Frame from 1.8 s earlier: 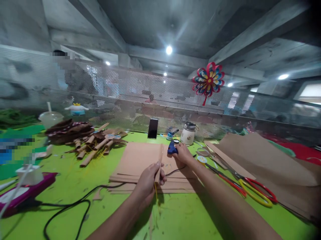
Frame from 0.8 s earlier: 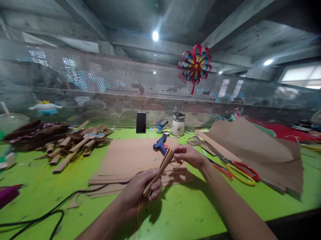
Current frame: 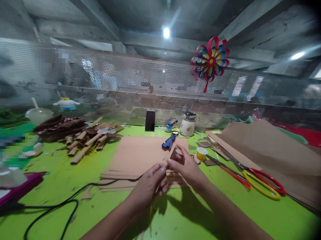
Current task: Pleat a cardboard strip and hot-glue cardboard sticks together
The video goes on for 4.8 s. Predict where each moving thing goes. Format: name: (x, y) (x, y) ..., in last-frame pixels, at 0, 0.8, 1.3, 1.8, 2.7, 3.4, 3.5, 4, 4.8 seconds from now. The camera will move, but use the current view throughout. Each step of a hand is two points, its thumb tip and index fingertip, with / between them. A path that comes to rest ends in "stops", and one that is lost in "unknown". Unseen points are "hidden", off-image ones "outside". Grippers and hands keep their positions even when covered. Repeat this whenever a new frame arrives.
pleated cardboard strip with yellow string: (166, 167) (168, 172) (169, 176) (168, 179) (166, 178) (167, 178) (167, 179) (168, 178) (167, 175)
left hand: (159, 168)/(160, 175) (161, 172)/(165, 178) (164, 177)/(165, 182) (163, 174)/(164, 181) (162, 174)/(161, 182) (162, 177)/(160, 185) (161, 177)/(160, 186) (163, 177)/(161, 184) (162, 174)/(160, 181)
right hand: (158, 162)/(162, 146) (161, 161)/(167, 145) (162, 161)/(164, 148) (162, 162)/(163, 149) (159, 166)/(161, 149) (162, 160)/(163, 151) (162, 161)/(162, 153) (166, 156)/(163, 155) (158, 166)/(162, 150)

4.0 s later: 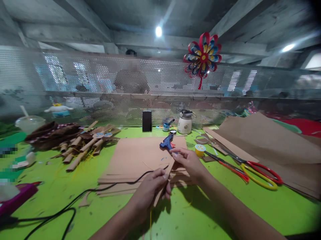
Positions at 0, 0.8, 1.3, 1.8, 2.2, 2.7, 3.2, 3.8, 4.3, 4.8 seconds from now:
pleated cardboard strip with yellow string: (166, 177) (164, 175) (166, 172) (166, 172) (167, 170) (165, 172) (165, 170) (165, 172) (165, 175) (167, 175)
left hand: (161, 177)/(159, 184) (159, 174)/(158, 182) (157, 171)/(161, 181) (158, 174)/(156, 181) (160, 178)/(162, 179) (159, 172)/(156, 183) (159, 172)/(155, 182) (158, 172)/(158, 180) (158, 170)/(159, 179) (160, 173)/(160, 181)
right hand: (163, 156)/(161, 155) (155, 166)/(159, 149) (160, 161)/(163, 146) (158, 162)/(162, 146) (161, 160)/(164, 145) (158, 161)/(159, 148) (155, 169)/(159, 146) (159, 157)/(161, 146) (157, 162)/(156, 154) (162, 157)/(160, 153)

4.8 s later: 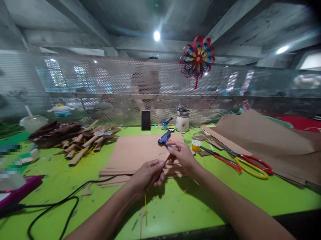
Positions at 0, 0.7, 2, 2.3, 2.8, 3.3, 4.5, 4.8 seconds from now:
pleated cardboard strip with yellow string: (163, 165) (151, 156) (150, 156) (152, 157) (150, 157) (151, 160) (162, 147) (156, 141)
left hand: (156, 163)/(156, 171) (139, 151)/(148, 154) (141, 151)/(141, 153) (146, 153)/(144, 155) (141, 150)/(142, 157) (136, 149)/(138, 156) (154, 155)/(153, 149) (140, 149)/(136, 152)
right hand: (158, 149)/(156, 147) (158, 146)/(158, 153) (138, 176)/(139, 165) (141, 167)/(142, 168) (141, 167)/(142, 172) (142, 168)/(142, 174) (157, 153)/(155, 149) (163, 151)/(158, 141)

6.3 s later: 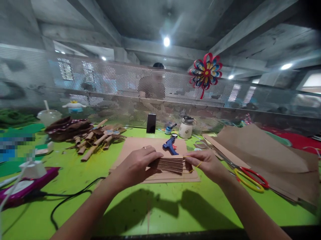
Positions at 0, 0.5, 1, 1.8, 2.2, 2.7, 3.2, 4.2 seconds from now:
pleated cardboard strip with yellow string: (166, 164) (163, 167) (165, 169) (161, 158) (161, 165) (159, 164) (160, 166) (162, 173)
left hand: (148, 167)/(154, 159) (149, 167)/(154, 162) (150, 168)/(157, 162) (148, 168)/(154, 156) (149, 172)/(154, 167) (150, 173)/(154, 170) (152, 175)/(154, 175) (153, 177)/(156, 172)
right hand: (177, 161)/(176, 170) (183, 168)/(181, 170) (197, 169)/(185, 157) (159, 165)/(158, 161) (162, 170)/(156, 162) (164, 173)/(161, 165) (165, 170)/(162, 170) (158, 150)/(158, 153)

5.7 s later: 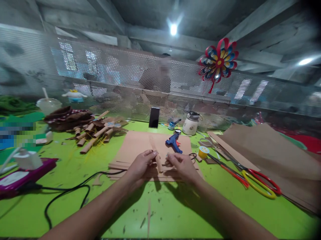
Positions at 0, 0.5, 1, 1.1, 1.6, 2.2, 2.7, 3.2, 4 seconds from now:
blue hot glue gun: (173, 141) (173, 139) (190, 138) (191, 151) (182, 163) stops
pleated cardboard strip with yellow string: (156, 155) (156, 157) (154, 155) (154, 156) (157, 161) (157, 161) (158, 164) stops
left hand: (151, 155)/(148, 158) (148, 156)/(148, 156) (146, 153)/(146, 153) (147, 154)/(147, 154) (152, 159)/(153, 160) (153, 160)/(152, 163) (154, 162)/(153, 163) stops
right hand: (159, 154)/(157, 164) (164, 148)/(166, 144) (179, 145)/(175, 149) (183, 158)/(177, 163) (176, 172)/(176, 174) (173, 173)/(176, 177) (174, 172)/(178, 177) (174, 176)/(176, 180) (174, 173)/(177, 179)

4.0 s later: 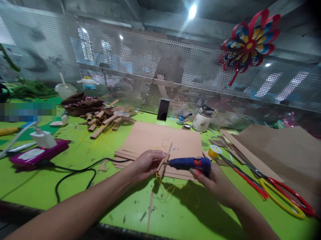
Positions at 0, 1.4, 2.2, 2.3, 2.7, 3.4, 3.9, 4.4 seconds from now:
blue hot glue gun: (192, 164) (190, 166) (190, 171) (190, 172) (193, 166) (195, 159) (191, 160) (192, 160)
pleated cardboard strip with yellow string: (164, 159) (164, 160) (165, 161) (165, 162) (165, 161) (162, 144) (157, 141) (150, 134)
left hand: (158, 158)/(160, 158) (157, 158)/(160, 158) (158, 160)/(159, 160) (158, 160)/(158, 160) (159, 159)/(160, 159) (157, 145)/(158, 143) (151, 142)/(151, 141) (142, 135)/(143, 133)
right hand: (182, 173)/(184, 179) (181, 175)/(185, 182) (181, 179)/(182, 181) (181, 180)/(181, 179) (183, 174)/(188, 183) (187, 160)/(173, 157) (185, 162)/(172, 168) (184, 162)/(175, 175)

